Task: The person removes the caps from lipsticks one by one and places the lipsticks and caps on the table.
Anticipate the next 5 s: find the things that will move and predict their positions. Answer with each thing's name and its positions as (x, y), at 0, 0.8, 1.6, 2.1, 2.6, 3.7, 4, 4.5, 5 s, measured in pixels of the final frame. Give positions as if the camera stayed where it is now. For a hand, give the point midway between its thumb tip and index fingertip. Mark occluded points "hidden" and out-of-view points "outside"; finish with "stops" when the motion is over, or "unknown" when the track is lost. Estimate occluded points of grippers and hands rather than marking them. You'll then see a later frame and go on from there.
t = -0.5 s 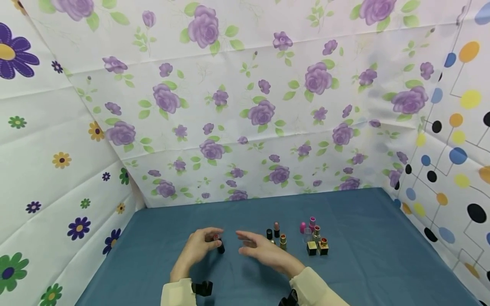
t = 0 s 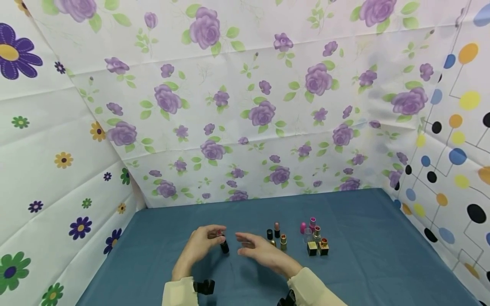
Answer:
black lipstick tube: (224, 247) (239, 249) (248, 243) (250, 243) (253, 242) (265, 226) (276, 228) (283, 239) (287, 249)
glossy black lipstick cap: (223, 239) (238, 241) (246, 233) (247, 233) (248, 232) (247, 229) (258, 235) (269, 246) (274, 254)
left hand: (224, 232) (238, 226) (247, 218) (245, 219) (244, 218) (245, 217) (256, 224) (269, 236) (274, 246)
right hand: (233, 239) (235, 239) (241, 237) (243, 238) (244, 239) (260, 229) (270, 229) (277, 243) (280, 251)

